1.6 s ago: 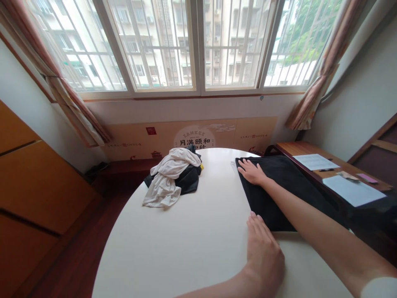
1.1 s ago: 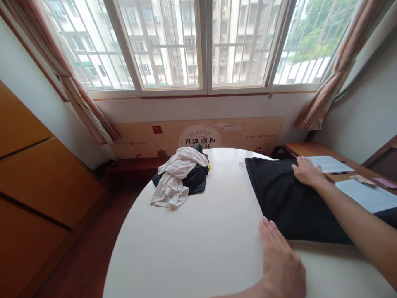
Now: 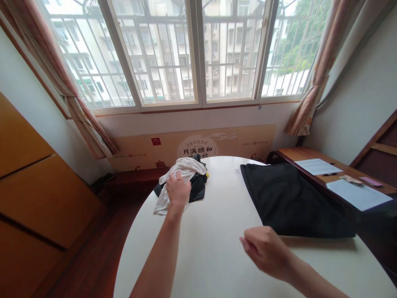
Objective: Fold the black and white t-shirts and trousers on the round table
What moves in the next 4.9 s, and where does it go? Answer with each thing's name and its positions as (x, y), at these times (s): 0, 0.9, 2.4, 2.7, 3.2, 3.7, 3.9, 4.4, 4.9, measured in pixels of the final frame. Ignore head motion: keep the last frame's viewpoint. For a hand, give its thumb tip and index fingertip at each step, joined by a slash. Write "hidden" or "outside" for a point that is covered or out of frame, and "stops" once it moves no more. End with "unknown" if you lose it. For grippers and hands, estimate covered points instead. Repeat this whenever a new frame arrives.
white t-shirt: (179, 176) (229, 236) (221, 213) (217, 214) (235, 209) (232, 230) (232, 231) (235, 205) (232, 204)
left hand: (188, 181)/(184, 173) (225, 180)/(220, 187) (200, 172)/(194, 180) (191, 174)/(185, 181) (191, 174)/(184, 182) (189, 189)/(185, 193) (188, 191)/(183, 195) (186, 171)/(180, 171) (215, 221)/(203, 215)
right hand: (244, 238)/(258, 254) (264, 216)/(258, 227) (279, 198)/(273, 192) (259, 237)/(257, 231) (330, 196)/(332, 207) (277, 228)/(273, 217) (276, 221)/(278, 225) (267, 171)/(271, 176) (249, 239)/(258, 238)

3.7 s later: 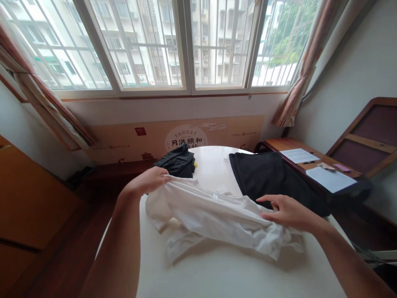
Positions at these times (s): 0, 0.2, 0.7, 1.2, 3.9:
white t-shirt: (217, 218) (218, 219) (220, 193) (218, 192) (222, 228)
left hand: (172, 179)/(168, 184) (171, 181)/(166, 186) (169, 160)/(162, 161) (199, 211)/(187, 205) (148, 160)/(146, 160)
right hand: (261, 213)/(257, 203) (260, 206)/(262, 210) (253, 158)/(256, 163) (234, 225)/(243, 224) (273, 165)/(272, 166)

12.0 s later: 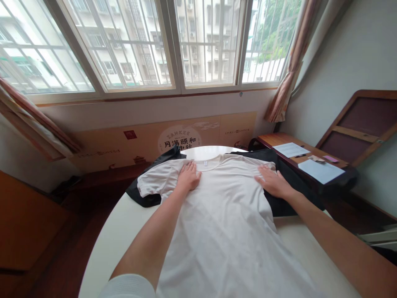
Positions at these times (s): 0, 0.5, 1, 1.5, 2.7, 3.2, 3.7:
white t-shirt: (222, 225) (217, 220) (217, 236) (218, 237) (217, 231) (217, 224) (215, 226)
left hand: (200, 172)/(196, 164) (262, 222)/(266, 206) outside outside (169, 165)/(167, 167) (163, 156)/(159, 156) (202, 175)/(201, 167)
right hand: (255, 176)/(256, 167) (262, 173)/(274, 169) (272, 168)/(273, 164) (269, 170)/(268, 163) (240, 160)/(241, 157) (239, 154)/(241, 153) (222, 163)/(220, 158)

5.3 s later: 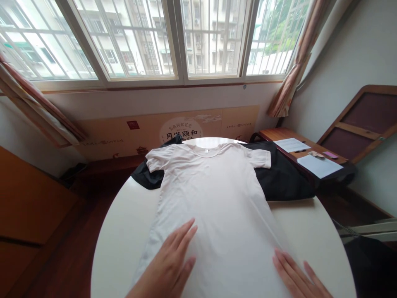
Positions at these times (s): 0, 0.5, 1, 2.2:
white t-shirt: (214, 214) (211, 209) (208, 205) (201, 204)

